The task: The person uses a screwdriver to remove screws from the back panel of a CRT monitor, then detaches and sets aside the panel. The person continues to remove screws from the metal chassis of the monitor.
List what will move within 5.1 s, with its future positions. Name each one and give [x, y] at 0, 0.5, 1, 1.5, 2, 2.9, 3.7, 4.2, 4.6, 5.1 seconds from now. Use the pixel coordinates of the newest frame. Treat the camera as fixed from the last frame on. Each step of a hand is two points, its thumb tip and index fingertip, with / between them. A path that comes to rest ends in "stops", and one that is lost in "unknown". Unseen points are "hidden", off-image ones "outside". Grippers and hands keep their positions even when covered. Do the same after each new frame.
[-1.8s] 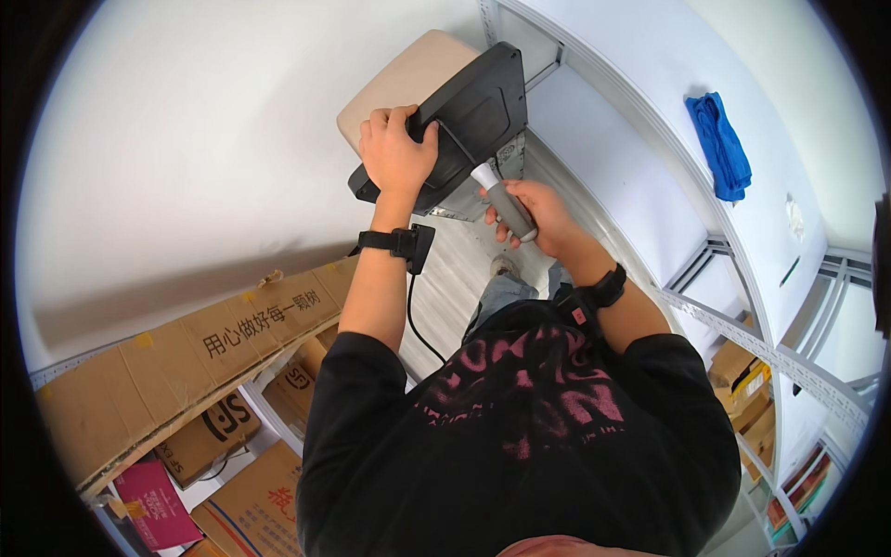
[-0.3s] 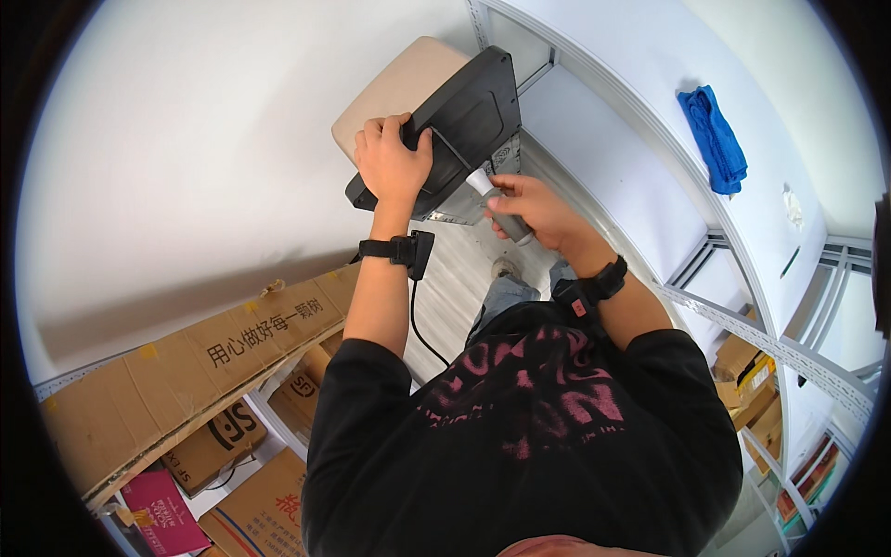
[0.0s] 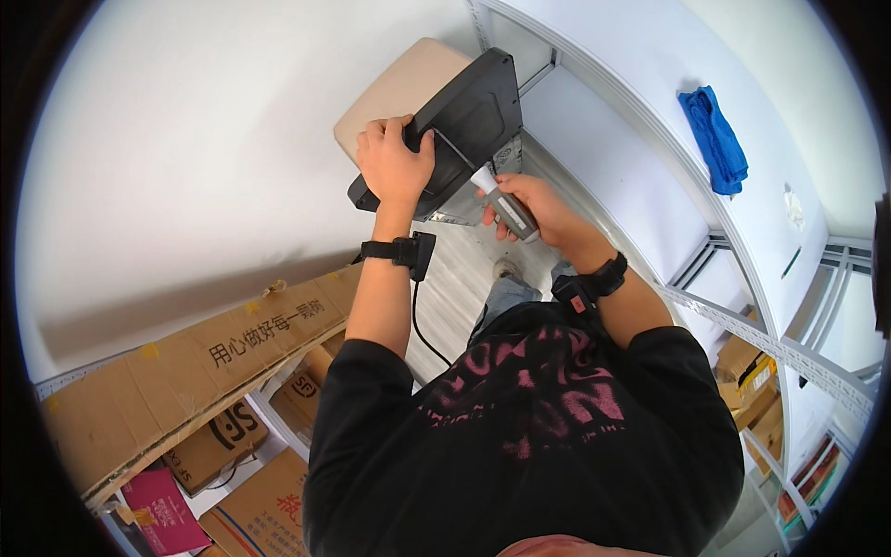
gray-handled screwdriver: [487, 184] [485, 184] [487, 182] [489, 177] [486, 182] [580, 179] [686, 130] [684, 127] [655, 93] [556, 124]
small metal screw: hidden hidden hidden hidden [429, 124] [528, 104] [640, 71] stops
left hand: [427, 135]/[408, 120] [426, 135]/[408, 121] [426, 134]/[408, 120] [433, 160]/[436, 158] [423, 136]/[442, 125] [516, 107]/[527, 106] [633, 80]/[633, 76] [633, 82]/[635, 78] [596, 81]/[600, 67] [489, 76]/[488, 46]
right hand: [494, 198]/[484, 196] [499, 198]/[483, 188] [493, 202]/[485, 195] [497, 200]/[487, 182] [504, 207]/[487, 191] [594, 203]/[580, 185] [694, 145]/[680, 136] [689, 141]/[676, 132] [659, 123]/[644, 100] [582, 137]/[562, 129]

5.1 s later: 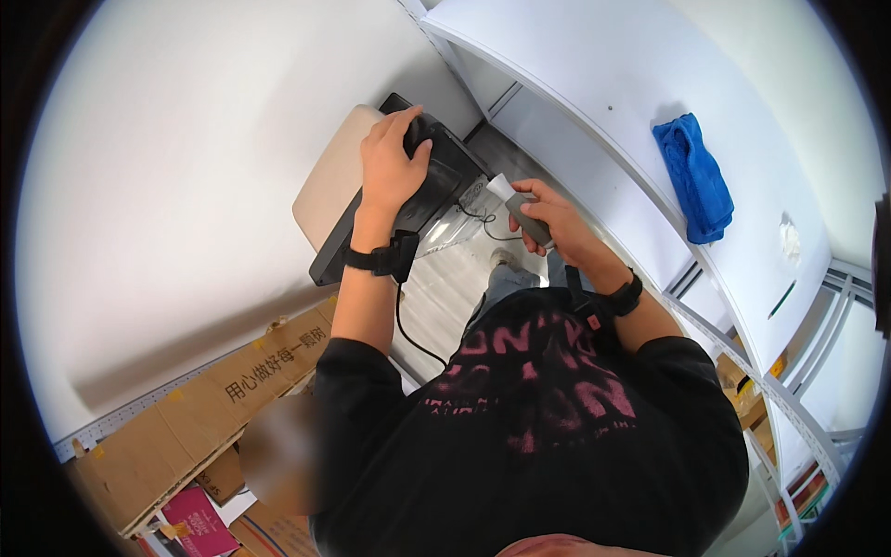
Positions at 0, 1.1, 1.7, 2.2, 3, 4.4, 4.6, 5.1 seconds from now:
left hand: [427, 144]/[421, 111] [434, 142]/[426, 113] [432, 142]/[425, 111] [429, 142]/[427, 112] [429, 141]/[428, 113] [424, 138]/[422, 113] [435, 159]/[437, 146] [427, 146]/[445, 137]
right hand: [528, 203]/[511, 189] [512, 202]/[502, 186] [504, 202]/[495, 198] [494, 211]/[489, 202] [495, 208]/[487, 200] [501, 208]/[487, 197] [496, 217]/[486, 198] [505, 208]/[492, 192]

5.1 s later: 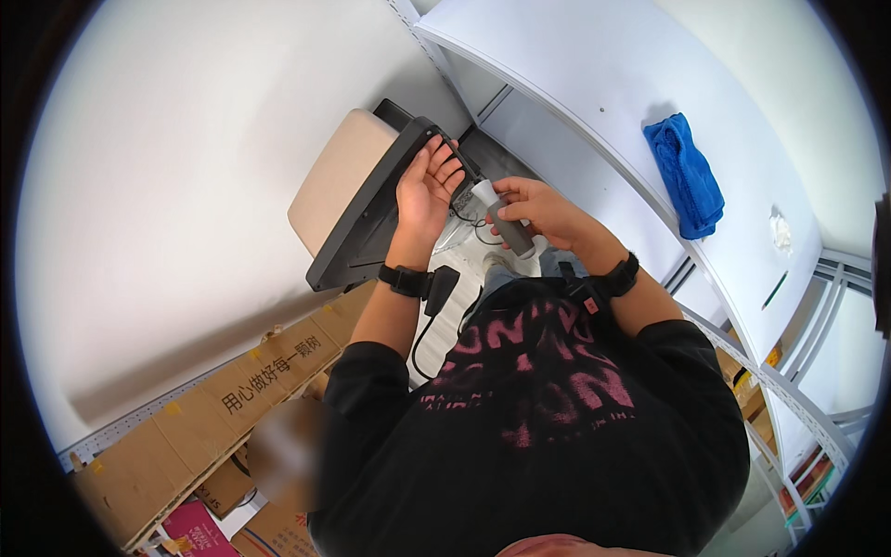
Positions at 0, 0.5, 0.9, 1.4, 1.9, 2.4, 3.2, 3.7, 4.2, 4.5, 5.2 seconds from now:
gray-handled screwdriver: [484, 192] [487, 193] [489, 189] [486, 189] [485, 189] [490, 185] [556, 186] [631, 197] [615, 188] [538, 190] [503, 196]
small metal screw: [430, 132] [428, 133] [429, 132] [429, 130] [428, 131] [427, 131] [502, 119] [590, 97] stops
left hand: [422, 151]/[439, 141] [430, 144]/[439, 135] [434, 143]/[440, 133] [431, 142]/[439, 133] [435, 144]/[438, 135] [426, 144]/[439, 134] [490, 118]/[503, 118] [581, 101]/[581, 95] [569, 115]/[570, 96] [482, 174]/[489, 168] [459, 166]/[466, 159]
right hand: [501, 210]/[487, 194] [507, 207]/[487, 195] [512, 201]/[488, 191] [500, 206]/[485, 190] [499, 218]/[484, 197] [504, 209]/[489, 194] [578, 206]/[560, 187] [646, 213]/[632, 201] [633, 205]/[619, 195] [556, 206]/[547, 195] [522, 207]/[510, 203]

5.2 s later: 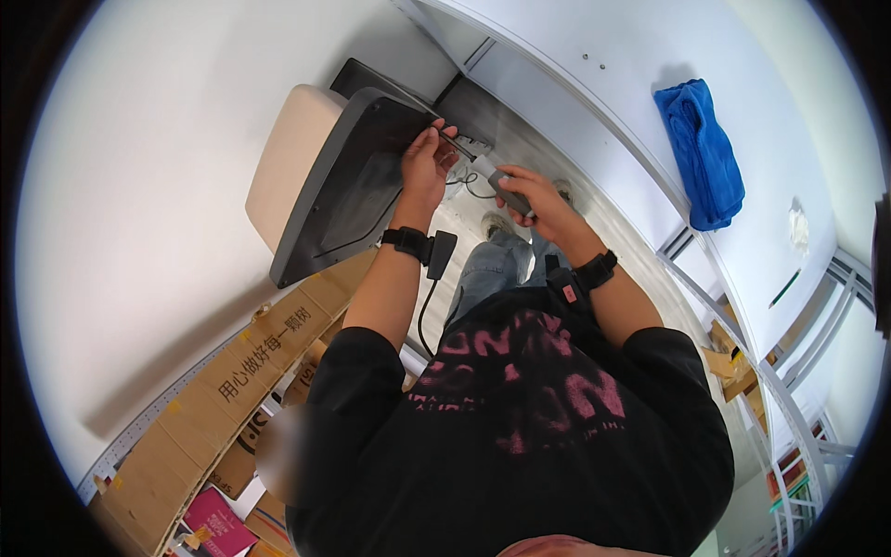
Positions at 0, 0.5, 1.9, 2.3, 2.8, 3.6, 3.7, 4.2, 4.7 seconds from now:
right hand: [505, 180]/[492, 172] [497, 183]/[492, 169] [493, 188]/[486, 176] [491, 192]/[490, 175] [495, 184]/[490, 173] [496, 184]/[490, 176] [495, 187]/[491, 177] [496, 197]/[490, 181] [504, 201]/[502, 175]

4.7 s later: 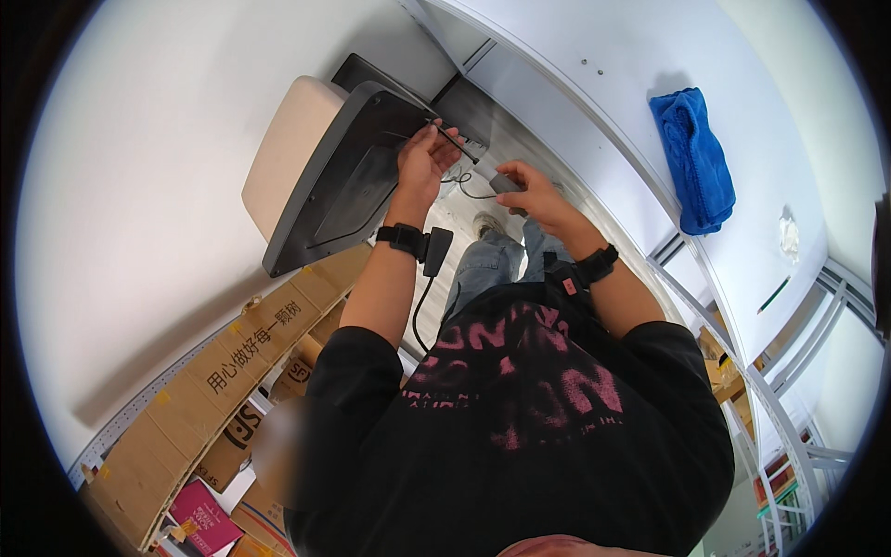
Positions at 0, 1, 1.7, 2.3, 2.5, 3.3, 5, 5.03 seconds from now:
gray-handled screwdriver: [486, 168] [642, 165] [635, 153] [400, 232] [370, 277] [342, 298] stops
small metal screw: [432, 121] [590, 71] [585, 79] stops
left hand: [430, 128]/[440, 122] [577, 78]/[577, 71] [573, 86]/[573, 73] [317, 272]/[315, 266] [289, 270]/[271, 259] [295, 253]/[276, 238] [295, 263]/[275, 238] [295, 262]/[275, 238]
right hand: [498, 200]/[496, 174] [648, 203]/[644, 172] [647, 192]/[639, 159] [429, 262]/[417, 226] [393, 301]/[385, 271] [361, 315]/[355, 295] [346, 317]/[348, 301] [345, 321]/[346, 308]

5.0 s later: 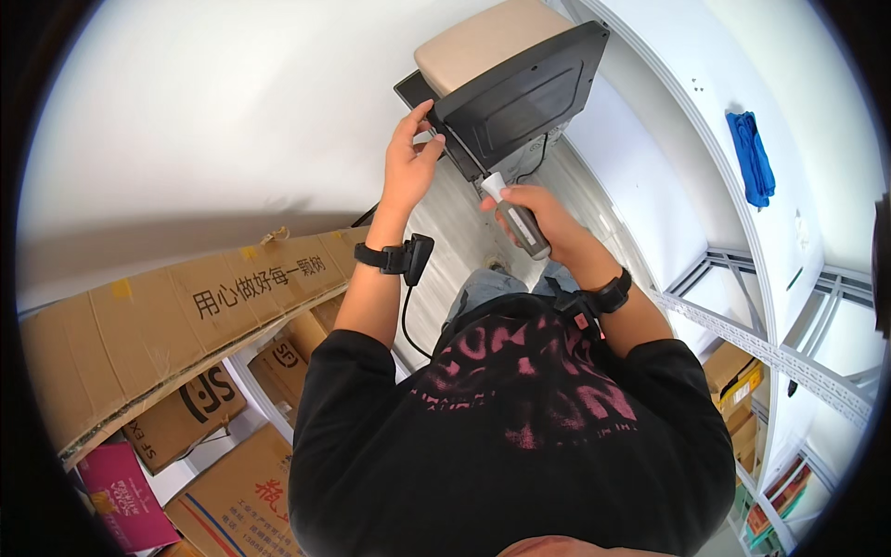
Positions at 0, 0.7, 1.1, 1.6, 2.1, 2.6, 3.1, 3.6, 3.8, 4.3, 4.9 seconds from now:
left hand: [440, 141]/[432, 105] [446, 142]/[431, 105] [445, 130]/[431, 105] [446, 129]/[429, 102] [444, 130]/[429, 102] [449, 135]/[459, 142] [458, 131]/[468, 139] stops
right hand: [500, 210]/[494, 202] [499, 203]/[493, 191] [505, 194]/[490, 204] [503, 196]/[490, 204] [503, 192]/[491, 200] [497, 207]/[492, 187] [501, 215]/[491, 197] [512, 224]/[496, 187] [506, 222]/[497, 186] stops

